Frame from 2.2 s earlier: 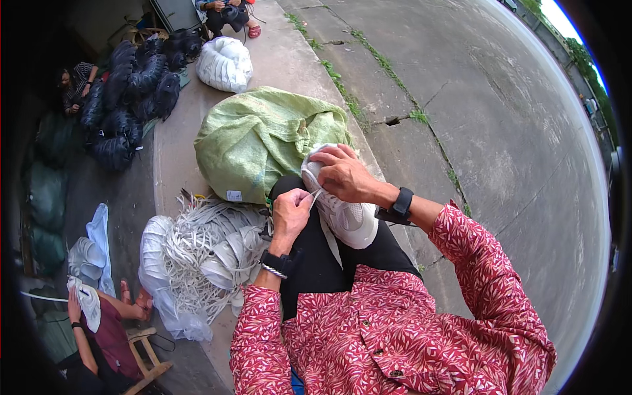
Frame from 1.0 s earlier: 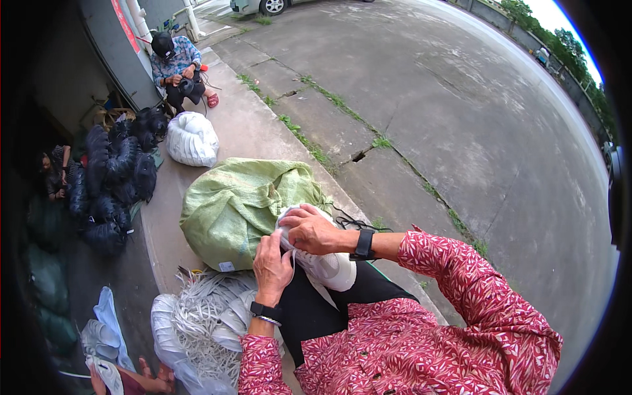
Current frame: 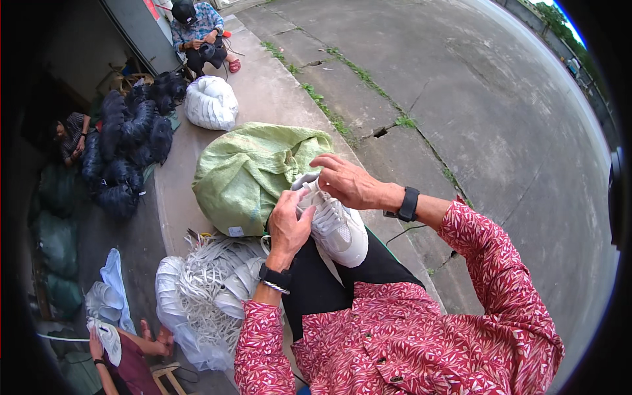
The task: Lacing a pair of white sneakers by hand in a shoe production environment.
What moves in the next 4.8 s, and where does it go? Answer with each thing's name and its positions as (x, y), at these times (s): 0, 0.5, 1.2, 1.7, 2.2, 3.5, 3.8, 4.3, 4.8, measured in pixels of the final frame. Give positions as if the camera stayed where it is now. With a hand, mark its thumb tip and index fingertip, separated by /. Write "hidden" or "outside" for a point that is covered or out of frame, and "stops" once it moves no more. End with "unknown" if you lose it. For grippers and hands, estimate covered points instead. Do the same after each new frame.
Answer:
white sneaker upper: (333, 219) (323, 208) (333, 220) (333, 223) (329, 217) stops
white shoelace: (324, 211) (314, 216) (323, 207) (303, 213) (318, 201) stops
left hand: (312, 208)/(307, 191) (377, 228)/(376, 233) (323, 195)/(324, 194) (250, 235)/(250, 237) (246, 220)/(248, 221) (301, 223)/(296, 224) (297, 221)/(295, 223) (289, 218)/(291, 226) (275, 221)/(279, 233)
right hand: (325, 188)/(325, 182) (331, 195)/(316, 191) (336, 194)/(327, 190) (312, 207)/(311, 205) (366, 104)/(360, 113) (364, 132)/(355, 140) (436, 77)/(425, 76) (349, 145)/(339, 156) (329, 159)/(323, 168)

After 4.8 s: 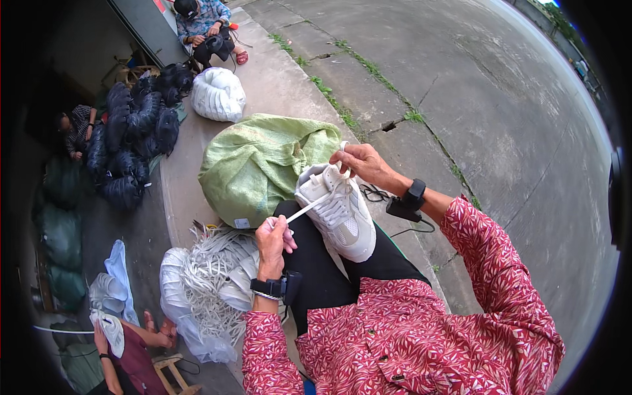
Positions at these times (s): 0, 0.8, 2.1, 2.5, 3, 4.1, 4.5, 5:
left hand: (282, 215)/(286, 227) (273, 220)/(277, 231) (254, 230)/(253, 230) (288, 208)/(290, 202) (306, 211)/(312, 219) (305, 205)/(301, 214) (305, 206)/(302, 214) unknown
right hand: (338, 154)/(331, 162) (345, 190)/(352, 188) (356, 169)/(350, 179) (430, 112)/(426, 117) (470, 131)/(465, 130) (340, 182)/(343, 191) stops

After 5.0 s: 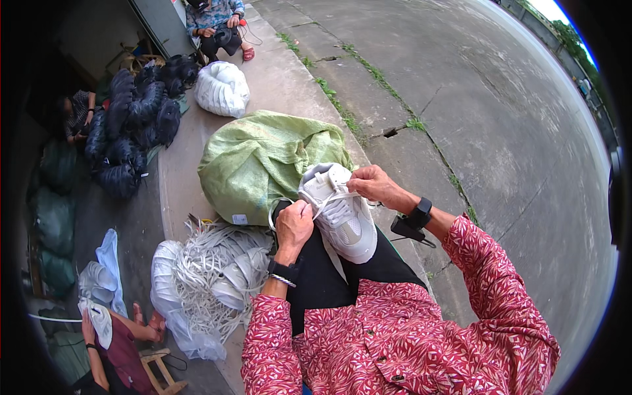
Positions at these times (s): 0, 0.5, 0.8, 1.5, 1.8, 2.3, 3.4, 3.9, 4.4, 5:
white shoelace: (333, 199) (332, 201) (333, 201) (320, 213) (334, 200) (330, 201) (320, 200) (306, 197) (329, 190) (327, 188)
right hand: (348, 183)/(351, 193) (341, 179)/(350, 179) (342, 183)/(352, 181) (316, 202)/(316, 199) (355, 161)/(356, 158) (342, 184)/(329, 172) (340, 182)/(338, 180) (319, 217)/(318, 215) (336, 151)/(328, 161) (369, 129)/(358, 134)

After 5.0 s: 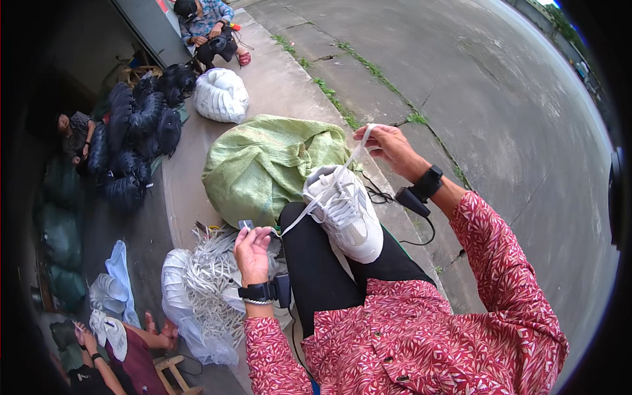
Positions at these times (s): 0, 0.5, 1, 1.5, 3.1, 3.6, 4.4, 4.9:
white shoelace: (331, 190) (336, 194) (337, 198) (334, 212) (341, 191) (346, 197) (337, 194) (342, 197)
left hand: (253, 230)/(251, 226) (304, 200)/(308, 203) (310, 209)/(315, 217) (313, 203)/(310, 206) (311, 193)/(314, 189) (323, 189)/(324, 179) (327, 193)/(331, 181) (324, 188)/(326, 182)
right hand: (369, 128)/(359, 134) (422, 116)/(411, 119) (371, 144)/(367, 150) (320, 198)/(318, 196) (423, 125)/(415, 129) (366, 169)/(363, 179) (344, 185)/(353, 185) (346, 184)/(337, 177)

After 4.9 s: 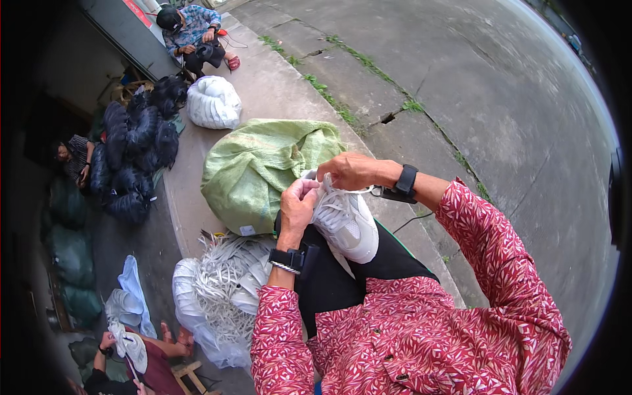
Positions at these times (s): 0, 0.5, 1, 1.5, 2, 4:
white sneaker upper: (342, 214) (338, 212) (338, 212) (338, 213) (338, 213) (349, 181)
white shoelace: (333, 197) (324, 195) (324, 195) (322, 198) (321, 199) (360, 166)
left hand: (315, 190)/(316, 184) (291, 192)/(290, 194) (298, 231)/(303, 233) (307, 212)/(310, 216) (294, 222)/(300, 223) (307, 217)/(316, 215)
right hand: (336, 184)/(326, 178) (339, 186)/(333, 179) (344, 169)/(347, 175) (332, 189)/(342, 195) (340, 185)/(346, 194) (360, 164)/(355, 158)

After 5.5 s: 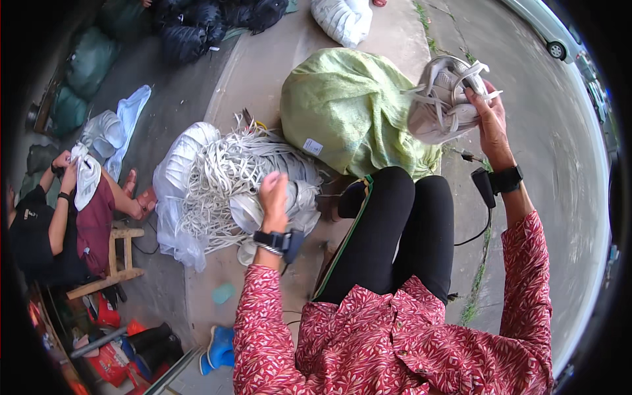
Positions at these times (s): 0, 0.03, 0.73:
white sneaker upper: (446, 99) (444, 100) (392, 128)
left hand: (289, 177)/(284, 174) (272, 187)/(267, 185) (258, 215)/(254, 216)
right hand: (469, 96)/(470, 85) (465, 92)/(472, 80) (391, 142)/(404, 114)

